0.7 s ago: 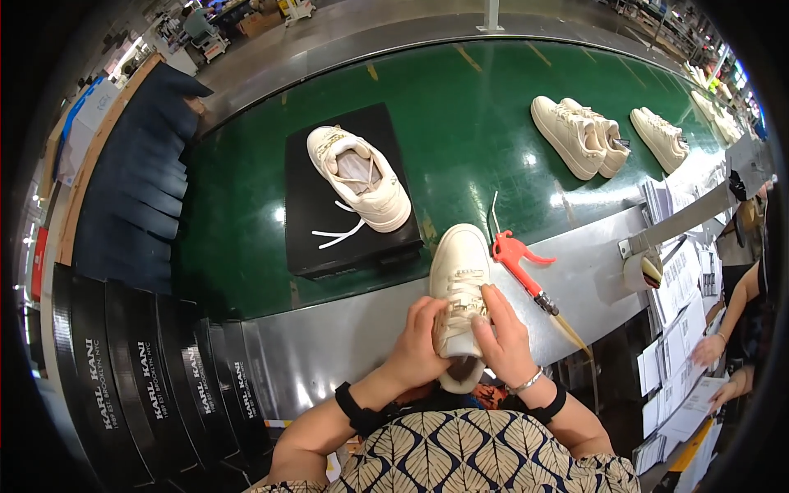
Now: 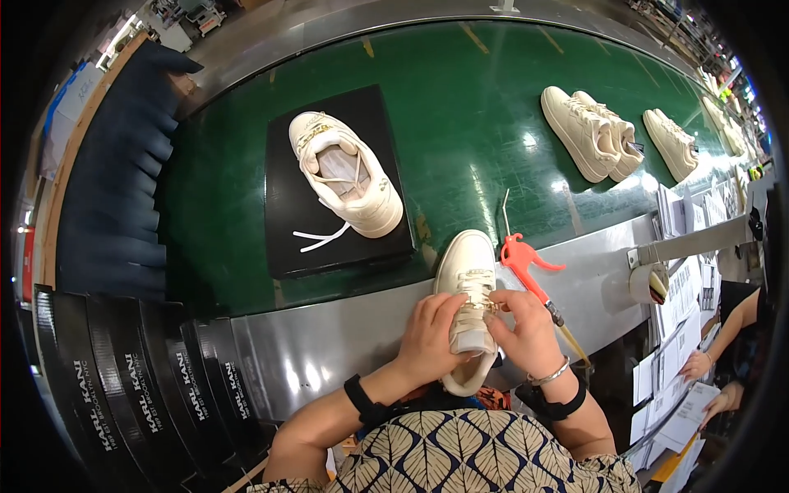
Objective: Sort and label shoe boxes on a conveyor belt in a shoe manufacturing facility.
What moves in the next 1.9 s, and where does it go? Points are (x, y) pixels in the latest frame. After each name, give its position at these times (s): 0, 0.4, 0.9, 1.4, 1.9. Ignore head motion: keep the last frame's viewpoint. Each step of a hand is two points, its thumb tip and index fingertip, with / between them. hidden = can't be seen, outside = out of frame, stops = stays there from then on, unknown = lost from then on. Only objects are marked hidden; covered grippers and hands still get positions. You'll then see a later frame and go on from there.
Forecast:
cream sneaker: (467, 308) (471, 307) (479, 307) (483, 304) (493, 302)
left hand: (474, 351)/(463, 296) (482, 348)/(459, 293) (486, 349)/(481, 320) (493, 349)/(489, 320) (493, 347)/(498, 321)
right hand: (493, 317)/(496, 298) (492, 313)/(492, 301) (492, 306)/(492, 302) (508, 290)/(507, 287) (511, 288)/(512, 284)

